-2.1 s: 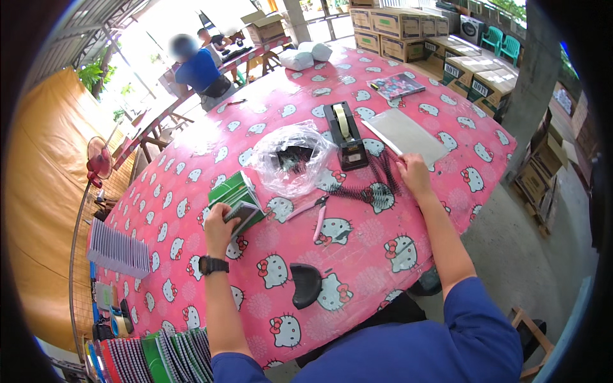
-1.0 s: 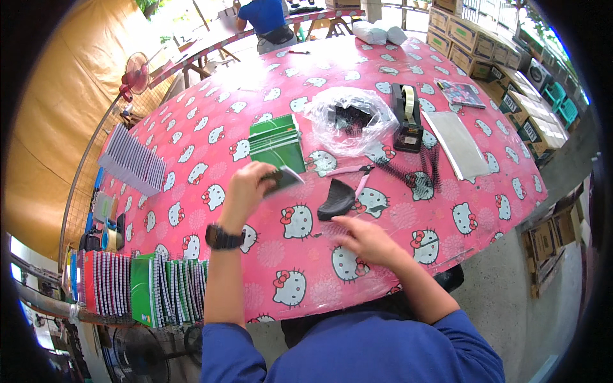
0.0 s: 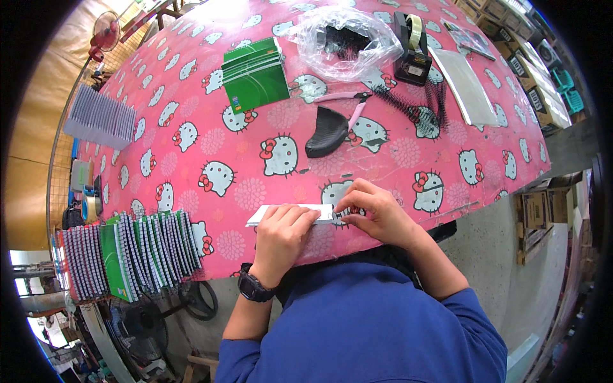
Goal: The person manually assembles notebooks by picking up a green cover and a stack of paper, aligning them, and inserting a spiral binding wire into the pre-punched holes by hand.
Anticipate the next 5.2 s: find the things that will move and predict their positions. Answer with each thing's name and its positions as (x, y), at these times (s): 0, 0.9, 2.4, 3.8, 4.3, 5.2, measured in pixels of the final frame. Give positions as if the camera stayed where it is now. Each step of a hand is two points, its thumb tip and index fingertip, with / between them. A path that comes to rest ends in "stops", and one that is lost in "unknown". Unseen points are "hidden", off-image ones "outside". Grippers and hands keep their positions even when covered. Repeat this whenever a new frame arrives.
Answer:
white punched notepad: (291, 214) (206, 209) (195, 159) stops
black rubber pad: (327, 132) (327, 132) (327, 132) (327, 132) (322, 135) (340, 192)
green notebook: (257, 87) (257, 87) (276, 125) (308, 202) (298, 212) (303, 217)
black spiral binding coil: (349, 211) (386, 167) (374, 160) (355, 203) (373, 216) (351, 225)
left hand: (307, 223)/(315, 215) (185, 185)/(197, 170) (248, 136)/(234, 131) (340, 208)/(333, 196) (344, 223)/(336, 210) (330, 224)/(313, 194)
right hand: (346, 220)/(339, 208) (379, 159)/(370, 155) (360, 169)/(359, 150) (348, 205)/(336, 184) (329, 157)/(318, 124) (348, 224)/(337, 201)

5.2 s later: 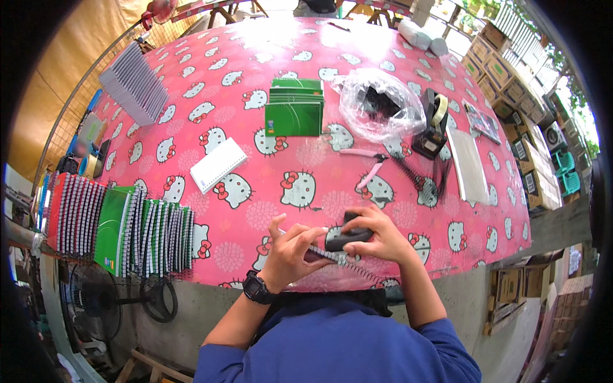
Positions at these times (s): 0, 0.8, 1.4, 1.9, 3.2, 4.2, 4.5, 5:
black rubber pad: (349, 235) (330, 244) (337, 232) (336, 235) (313, 231) (337, 214) stops
green notebook: (308, 249) (298, 236) (299, 233) (305, 239) (317, 255) (302, 237) (257, 260) (245, 267)
black spiral binding coil: (350, 265) (359, 263) (322, 245) (319, 234) (326, 258) (293, 240) (244, 270) (225, 279)
left hand: (328, 261)/(325, 231) (311, 249)/(291, 231) (309, 241)/(291, 228) (301, 235)/(291, 227) (302, 253)/(296, 241) (294, 244)/(284, 237) (251, 271)/(240, 264) (240, 277)/(222, 269)
right hand: (349, 263)/(341, 242) (340, 263)/(323, 240) (334, 263)/(328, 229) (334, 263)/(324, 241) (327, 258)/(317, 238) (289, 250)/(293, 234) (245, 280)/(243, 263) (231, 281)/(232, 272)

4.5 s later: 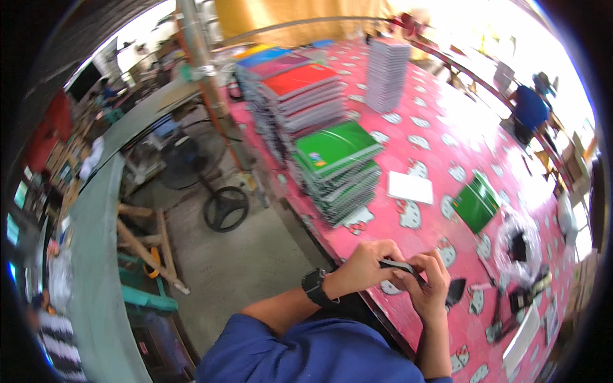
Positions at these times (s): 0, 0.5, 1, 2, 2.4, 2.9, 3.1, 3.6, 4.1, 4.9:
green notebook: (402, 269) (397, 265) (362, 166) (351, 141) stops
green notebook: (473, 208) (473, 208) (473, 208) (457, 194) (417, 292) (422, 296) (424, 292) stops
black spiral binding coil: (402, 266) (392, 259) (382, 146) hidden hidden hidden hidden hidden hidden hidden
black spiral binding coil: hidden hidden hidden hidden hidden hidden hidden (495, 312) (484, 315) (444, 324)
left hand: (403, 271)/(400, 260) (399, 267)/(395, 252) (357, 134)/(356, 134) (455, 190)/(452, 183) (414, 281)/(418, 267) (428, 296)/(442, 289) (429, 299)/(442, 300) (432, 303)/(442, 302) (434, 296)/(442, 295) (434, 298)/(440, 297)
right hand: (397, 272)/(412, 262) (402, 263)/(406, 259) (452, 277)/(461, 258) (467, 333)/(471, 329) (431, 316)/(445, 307) (431, 304)/(438, 302) (473, 306)/(477, 302) (501, 304)/(505, 306) (485, 312)/(492, 304) (441, 321)/(444, 309)

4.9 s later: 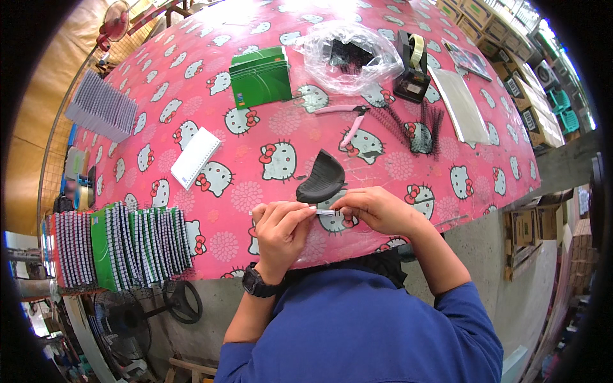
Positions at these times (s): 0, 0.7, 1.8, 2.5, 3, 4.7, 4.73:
black rubber pad: (322, 178) (322, 178) (340, 200) (335, 206) (320, 205) (327, 165) (327, 165)
green notebook: (295, 213) (294, 212) (307, 219) (295, 211) (286, 207) stops
black spiral binding coil: (352, 214) (354, 215) (352, 232) (330, 222) (299, 212) (291, 201) (291, 200)
left hand: (310, 215)/(311, 209) (336, 221)/(330, 211) (322, 221)/(312, 205) (287, 209)/(271, 185) (276, 205)/(271, 190) (283, 204)/(278, 198) (283, 203)/(278, 198)
right hand: (345, 216)/(333, 205) (344, 203)/(329, 180) (352, 222)/(337, 205) (348, 218)/(324, 204) (325, 214)/(307, 198) (284, 208)/(290, 189) (283, 206)/(291, 188)

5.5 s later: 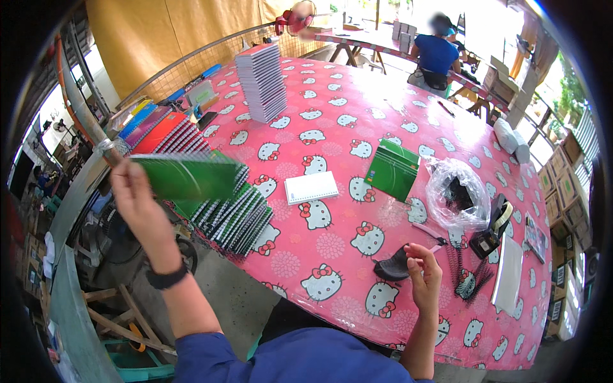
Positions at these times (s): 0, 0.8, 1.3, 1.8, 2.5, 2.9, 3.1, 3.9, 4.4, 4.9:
black rubber pad: (393, 265) (393, 265) (389, 267) (409, 239) (417, 239) stops
green notebook: (184, 178) (204, 173) stops
green notebook: (390, 177) (390, 177) (381, 182) (372, 209) (368, 250) (371, 256) (365, 249) stops
black spiral binding coil: (182, 157) (217, 183) stops
black spiral binding coil: hidden hidden hidden hidden hidden (445, 259) (446, 259) (407, 266) (404, 271) (399, 277)
left hand: (136, 164)/(138, 160) (269, 174)/(266, 157) (366, 166)/(361, 161) (343, 190)/(342, 187) (375, 262)/(390, 259) (381, 267)/(393, 266) (376, 261)/(388, 260) (386, 259)/(391, 251) (384, 260)/(391, 255) (386, 273)/(393, 261)
right hand: (407, 261)/(412, 245) (399, 269)/(400, 263) (391, 277)/(401, 259) (390, 253)/(415, 224) (389, 278)/(389, 272) (433, 258)/(442, 252) (438, 259)/(445, 258) (408, 267)/(411, 260) (398, 270)/(401, 262) (395, 268)/(396, 255)

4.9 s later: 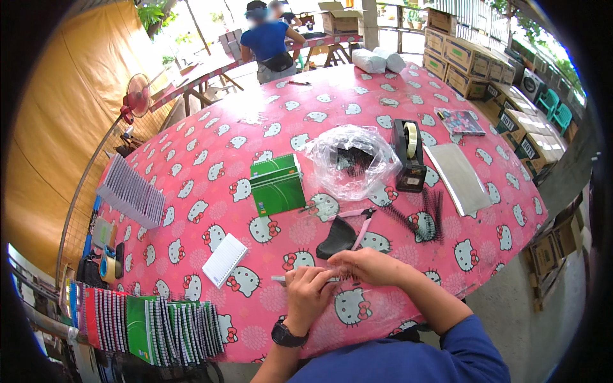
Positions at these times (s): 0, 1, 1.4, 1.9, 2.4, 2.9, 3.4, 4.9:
black rubber pad: (336, 238) (345, 274) (337, 285) (328, 272) (323, 253) (320, 253) (318, 242) (318, 242)
green notebook: (306, 278) (319, 284) (310, 282) (304, 273) (320, 273) (322, 274) (310, 271) (202, 348)
black spiral binding coil: (351, 278) (361, 291) (354, 294) (353, 284) (340, 275) (333, 276) (315, 268) (203, 339)
left hand: (336, 284)/(333, 272) (327, 289)/(323, 283) (328, 292)/(318, 271) (320, 281)/(296, 261) (320, 277)/(299, 264) (321, 277)/(301, 264) (316, 275)/(303, 267) (152, 332)/(163, 327)
right hand: (340, 275)/(333, 261) (343, 285)/(337, 268) (341, 294)/(329, 278) (342, 283)/(329, 274) (320, 263)/(320, 250) (319, 261)/(316, 250) (310, 276)/(305, 261) (305, 294)/(295, 257)

